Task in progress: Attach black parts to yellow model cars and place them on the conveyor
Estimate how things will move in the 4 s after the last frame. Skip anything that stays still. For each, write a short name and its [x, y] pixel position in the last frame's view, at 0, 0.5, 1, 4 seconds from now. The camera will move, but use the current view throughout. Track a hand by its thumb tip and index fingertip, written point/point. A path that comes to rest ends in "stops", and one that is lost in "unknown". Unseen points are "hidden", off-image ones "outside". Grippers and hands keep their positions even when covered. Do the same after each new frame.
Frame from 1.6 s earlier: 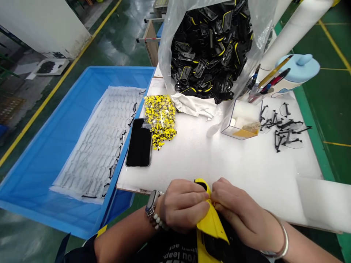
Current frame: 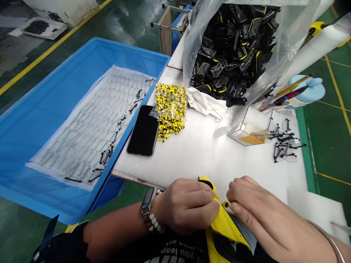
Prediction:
small white glue bottle: [220, 132] [220, 132] [220, 132] [304, 183]
left hand: [217, 221]/[221, 215] [212, 212]/[214, 211] [221, 232]/[225, 218] [208, 165]/[215, 183]
right hand: [229, 209]/[236, 223] [226, 205]/[228, 221] [226, 148]/[236, 141] [270, 168]/[260, 168]

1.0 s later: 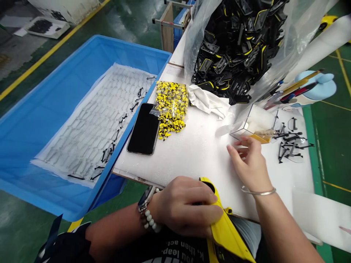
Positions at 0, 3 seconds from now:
small white glue bottle: [222, 131] [316, 186]
left hand: [222, 235]/[226, 221] [209, 165]/[216, 184]
right hand: [228, 147]/[239, 141] [275, 170]/[264, 169]

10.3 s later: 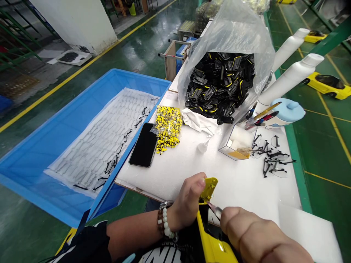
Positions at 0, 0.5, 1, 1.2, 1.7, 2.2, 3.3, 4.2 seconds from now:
yellow model car: [213, 234] [206, 220] [205, 222] [202, 218] [201, 212] [210, 234] [213, 233] [195, 200]
black-framed clear window part: hidden hidden hidden [271, 159] [248, 192] [220, 199] [225, 192] [205, 193]
left hand: [203, 176]/[204, 195] [195, 172]/[201, 190] [197, 175]/[202, 194] [193, 175]/[200, 193] [199, 177]/[203, 189] [208, 185]/[211, 196] [212, 195]/[214, 197] [196, 192]/[199, 189]

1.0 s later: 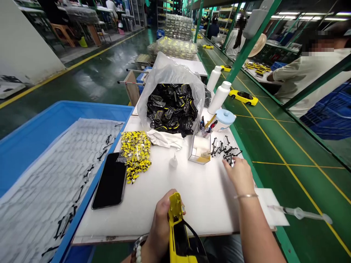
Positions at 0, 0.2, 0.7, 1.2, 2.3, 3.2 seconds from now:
yellow model car: [184, 240] [181, 237] [178, 230] [186, 249] [192, 246] [173, 221]
black-framed clear window part: hidden [229, 156] [209, 192] [190, 209] [192, 200] [182, 208]
left hand: [169, 193]/[179, 211] [165, 195]/[177, 211] [170, 195]/[178, 205] [178, 199]/[184, 209] [185, 208]/[187, 209] [173, 211]/[176, 207]
right hand: [225, 161]/[231, 160] [224, 157]/[228, 158] [219, 198]/[211, 187] [199, 210]/[200, 206] [195, 209]/[199, 215] [154, 116]/[159, 121]

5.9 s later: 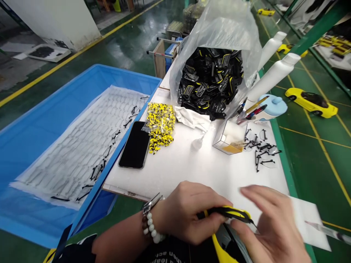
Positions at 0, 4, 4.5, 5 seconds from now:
yellow model car: [226, 241] outside outside [218, 262]
left hand: [223, 217]/[237, 211] outside outside unknown

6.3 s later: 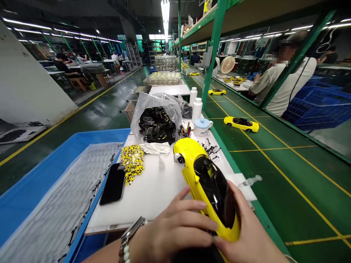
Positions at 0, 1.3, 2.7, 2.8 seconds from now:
yellow model car: [208, 186] [187, 182] outside outside
left hand: [202, 257]/[209, 232] [187, 204]/[178, 174] outside outside
right hand: [214, 230]/[222, 181] [197, 217]/[215, 175] outside outside

